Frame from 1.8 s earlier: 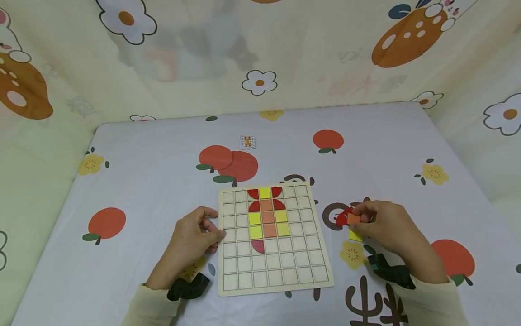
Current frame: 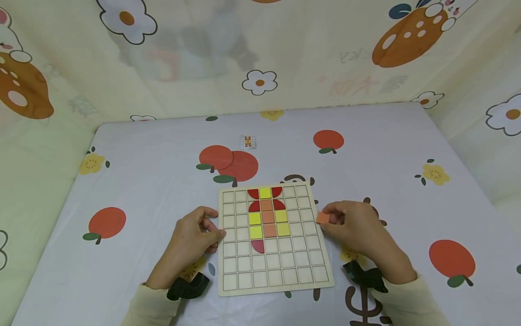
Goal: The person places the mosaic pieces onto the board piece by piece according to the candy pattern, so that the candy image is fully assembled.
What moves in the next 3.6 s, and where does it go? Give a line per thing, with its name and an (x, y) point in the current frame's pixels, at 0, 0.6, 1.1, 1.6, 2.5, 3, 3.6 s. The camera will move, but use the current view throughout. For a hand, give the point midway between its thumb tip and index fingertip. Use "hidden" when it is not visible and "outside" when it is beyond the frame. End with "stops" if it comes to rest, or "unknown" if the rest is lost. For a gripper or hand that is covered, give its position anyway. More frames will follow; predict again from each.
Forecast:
orange square tile: (323, 218) (279, 239) (275, 243) stops
right hand: (328, 219) (287, 240) (281, 244) (280, 245) (279, 245) (317, 219) (361, 221)

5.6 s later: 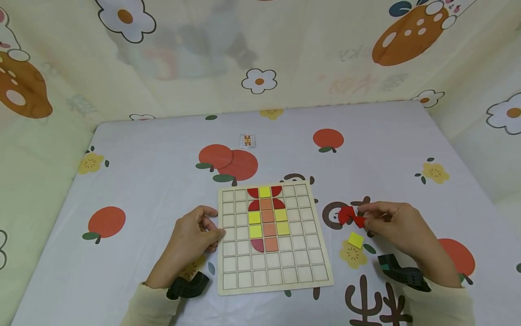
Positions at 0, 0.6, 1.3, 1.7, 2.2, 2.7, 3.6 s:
red quarter-circle tile: (360, 221) (363, 224) (347, 220) (309, 235) (288, 240) (285, 242) (284, 242)
right hand: (365, 216) (366, 220) (350, 214) (318, 228) (300, 234) stops

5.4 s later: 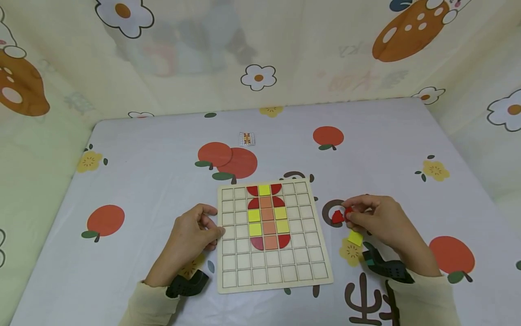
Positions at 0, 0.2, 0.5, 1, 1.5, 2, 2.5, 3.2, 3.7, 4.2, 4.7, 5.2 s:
red quarter-circle tile: (348, 213) (347, 213) (346, 213) (309, 226) (275, 248) (264, 256) (261, 258) stops
right hand: (349, 210) (348, 211) (349, 214) (314, 226) (282, 249) (271, 254) (267, 255) (266, 256) (271, 256) (271, 256) (305, 238) (363, 240)

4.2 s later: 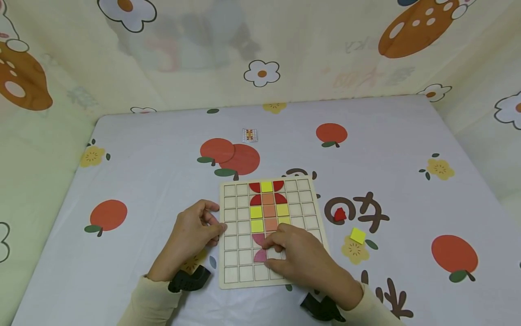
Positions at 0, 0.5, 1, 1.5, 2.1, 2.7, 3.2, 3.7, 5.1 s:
yellow square tile: (358, 235) (358, 235) (358, 235) (355, 239) (338, 240) (335, 236) (292, 249) (277, 251) (275, 254)
right hand: (273, 253) (307, 236) (364, 239) (356, 240) (340, 235) (337, 237) (297, 249) (283, 253) (280, 254)

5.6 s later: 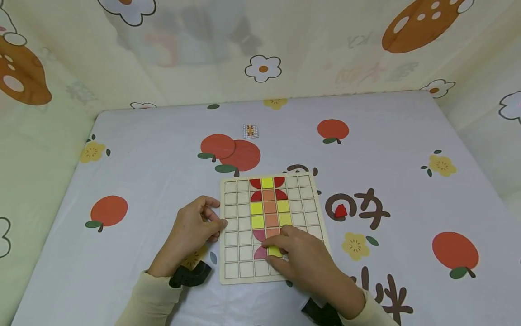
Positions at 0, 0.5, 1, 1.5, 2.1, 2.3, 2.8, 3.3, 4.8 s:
right hand: (273, 250) (272, 251) (274, 248) (270, 251) (274, 245) (307, 219) (351, 211) (348, 214) (342, 218)

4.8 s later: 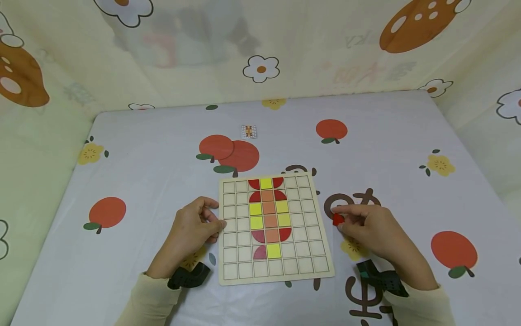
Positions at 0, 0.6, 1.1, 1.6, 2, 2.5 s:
red quarter-circle tile: (338, 219) (307, 235) (292, 245) (289, 248) stops
right hand: (341, 218) (313, 229) (299, 238) (297, 241) stops

